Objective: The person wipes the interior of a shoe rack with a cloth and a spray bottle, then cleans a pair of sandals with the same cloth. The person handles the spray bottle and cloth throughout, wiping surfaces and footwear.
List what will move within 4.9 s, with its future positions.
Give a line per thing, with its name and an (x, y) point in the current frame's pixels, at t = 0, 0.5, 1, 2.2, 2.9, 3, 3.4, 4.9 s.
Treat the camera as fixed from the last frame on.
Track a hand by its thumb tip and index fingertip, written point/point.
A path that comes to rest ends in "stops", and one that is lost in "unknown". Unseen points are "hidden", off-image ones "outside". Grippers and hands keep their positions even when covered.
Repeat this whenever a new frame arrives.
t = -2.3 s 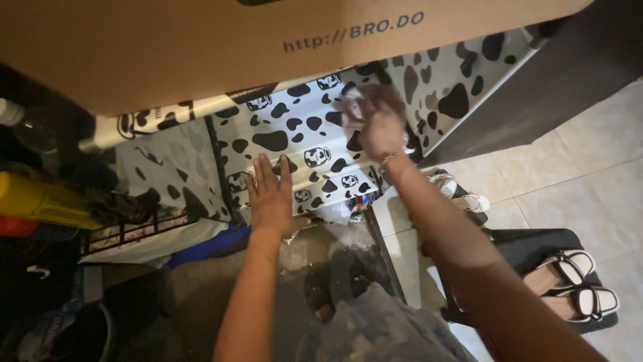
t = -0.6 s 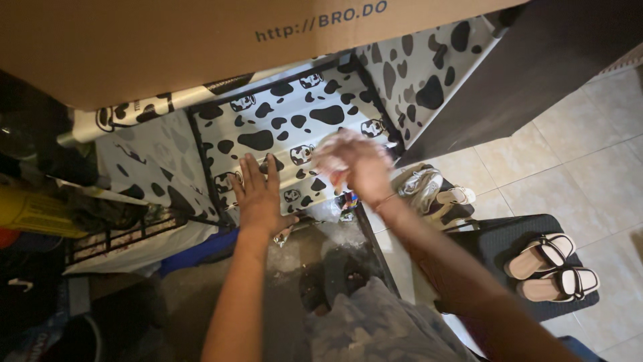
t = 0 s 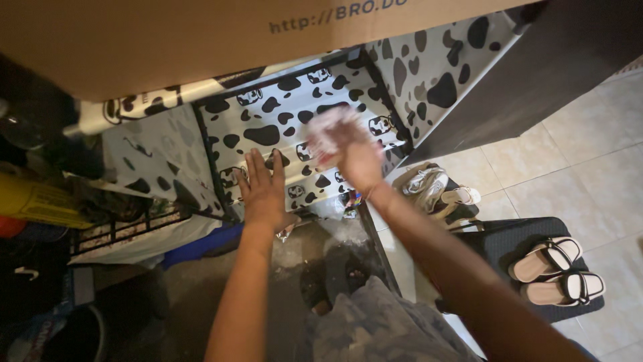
red and white checkered cloth: (334, 133) (357, 110) (295, 140) (336, 95) (305, 175) (284, 199) (246, 233) (334, 159)
clear spray bottle of yellow liquid: hidden hidden hidden (108, 185) (108, 185) (108, 185) (108, 185) (286, 233)
left hand: (294, 221)/(274, 150) (299, 222)/(273, 151) (296, 220)/(276, 154) (300, 225)/(272, 154) (296, 212)/(271, 163) (264, 217)/(252, 189) (128, 221)/(99, 216) (295, 208)/(266, 163)
right hand: (339, 151)/(327, 129) (364, 129)/(363, 100) (309, 173)/(297, 149) (347, 109)/(346, 84) (327, 188)/(309, 169) (304, 199)/(289, 187) (258, 223)/(245, 212) (350, 144)/(338, 142)

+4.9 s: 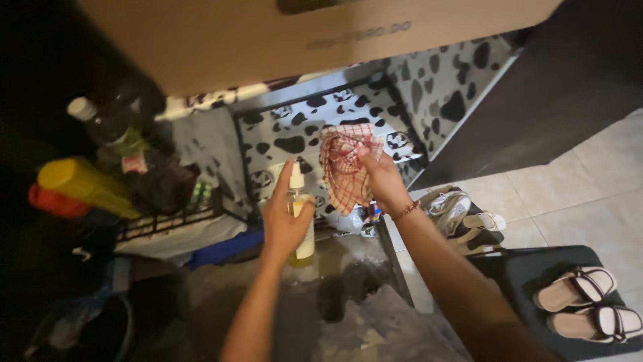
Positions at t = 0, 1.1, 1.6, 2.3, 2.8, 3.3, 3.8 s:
red and white checkered cloth: (348, 164) (403, 117) (324, 134) (327, 162) (363, 157) (394, 185) (378, 199)
clear spray bottle of yellow liquid: (300, 221) (334, 187) (314, 184) (299, 194) (317, 200) (333, 237) (341, 246)
left hand: (310, 200)/(288, 158) (350, 158)/(333, 133) (323, 144)/(300, 117) (315, 163)/(293, 128) (337, 173)/(319, 139) (353, 215)/(342, 184) (356, 220)/(342, 196)
right hand: (362, 151)/(352, 149) (402, 125)/(415, 110) (331, 163)/(323, 146) (324, 194)/(322, 175) (369, 181)/(362, 161) (399, 204)/(396, 186) (392, 212)/(388, 194)

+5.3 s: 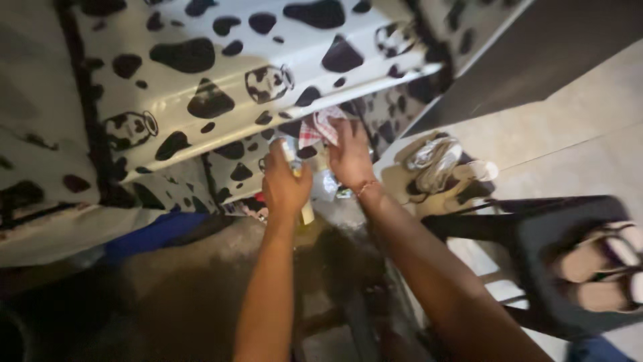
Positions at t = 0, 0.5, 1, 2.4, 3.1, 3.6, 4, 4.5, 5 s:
red and white checkered cloth: (321, 128) (318, 119) (321, 122) (261, 144) (325, 138) (284, 147) (289, 165) (290, 146) (336, 133)
clear spray bottle of yellow liquid: (298, 183) (298, 175) (296, 177) (274, 200) (262, 193) (254, 197) (259, 192) (263, 196) (287, 201)
left hand: (307, 166)/(278, 140) (304, 154)/(281, 130) (302, 152)/(272, 125) (279, 181)/(251, 153) (269, 169)/(240, 143) (256, 165)/(237, 150) (261, 160)/(249, 156) (267, 165)/(234, 143) (296, 173)/(274, 148)
right hand: (337, 147)/(333, 122) (327, 136)/(329, 113) (330, 137)/(329, 112) (273, 175)/(270, 170) (338, 154)/(339, 137) (263, 143)/(267, 131) (298, 178)/(289, 157) (281, 145)/(278, 135) (337, 153)/(341, 134)

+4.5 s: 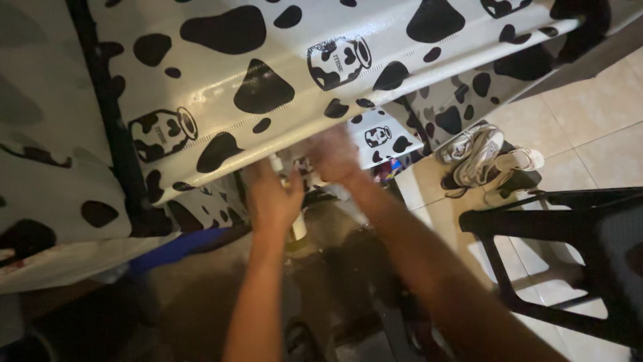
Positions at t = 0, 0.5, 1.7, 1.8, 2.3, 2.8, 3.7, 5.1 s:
red and white checkered cloth: (320, 151) (372, 136) (353, 119) (345, 122) (342, 147) (308, 159) (377, 110) (322, 166)
clear spray bottle of yellow liquid: (291, 205) (319, 212) (333, 178) (319, 183) (288, 205) (286, 214) (283, 216) (285, 239)
left hand: (297, 171)/(262, 145) (329, 179)/(305, 151) (342, 151)/(310, 120) (328, 157)/(292, 128) (296, 178)/(262, 151) (293, 189)/(265, 163) (294, 191)/(267, 167) (294, 219)/(268, 190)
right hand: (310, 150)/(307, 139) (373, 159)/(378, 137) (350, 126)/(362, 98) (335, 122)/(339, 94) (340, 160)/(340, 133) (296, 183)/(286, 154) (347, 110)/(348, 86) (330, 186)/(320, 170)

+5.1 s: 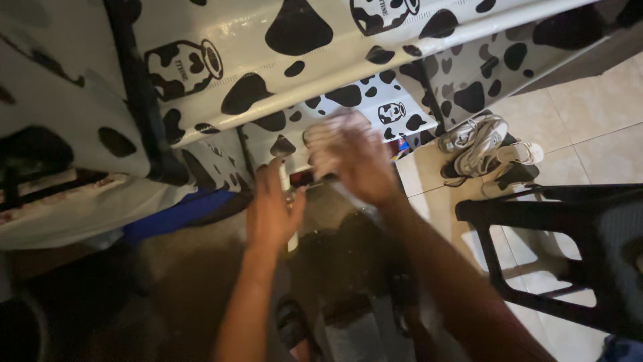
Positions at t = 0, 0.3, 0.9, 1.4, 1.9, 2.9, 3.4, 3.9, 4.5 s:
red and white checkered cloth: (335, 139) (349, 137) (380, 113) (368, 110) (317, 147) (347, 117) (339, 127) (362, 117) (362, 124)
clear spray bottle of yellow liquid: (289, 211) (293, 226) (304, 215) (296, 217) (300, 217) (312, 196) (309, 201) (308, 206) (308, 213)
left hand: (300, 191)/(276, 157) (303, 202)/(278, 171) (314, 182)/(294, 157) (304, 188)/(281, 161) (306, 202)/(273, 165) (314, 194)/(294, 149) (316, 182)/(301, 144) (319, 181)/(296, 143) (320, 186)/(294, 145)
right hand: (341, 161)/(332, 143) (331, 149)/(333, 128) (374, 140)/(375, 116) (351, 131)/(354, 105) (324, 180)/(304, 160) (339, 132)/(336, 103) (336, 158)/(328, 135) (351, 131)/(348, 101) (368, 137)/(360, 123)

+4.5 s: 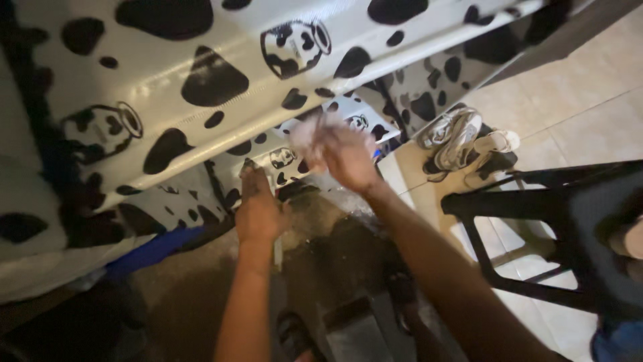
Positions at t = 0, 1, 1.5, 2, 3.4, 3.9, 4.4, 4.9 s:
red and white checkered cloth: (318, 137) (361, 78) (332, 162) (413, 83) (431, 84) (461, 74) (400, 84) (408, 89)
clear spray bottle of yellow liquid: (277, 229) (234, 353) (275, 297) (344, 195) (437, 152) (446, 151) (447, 148) (449, 145)
left hand: (286, 201)/(255, 165) (254, 296)/(182, 233) (290, 261)/(245, 197) (356, 169)/(322, 124) (425, 87)/(442, 71) (446, 91)/(460, 66) (396, 56)/(415, 63) (408, 97)/(407, 88)
right hand: (325, 149)/(315, 137) (272, 131)/(288, 91) (331, 170)/(331, 151) (380, 95)/(373, 73) (435, 143)/(448, 105) (440, 139)/(453, 101) (437, 144)/(442, 108) (441, 137)/(447, 101)

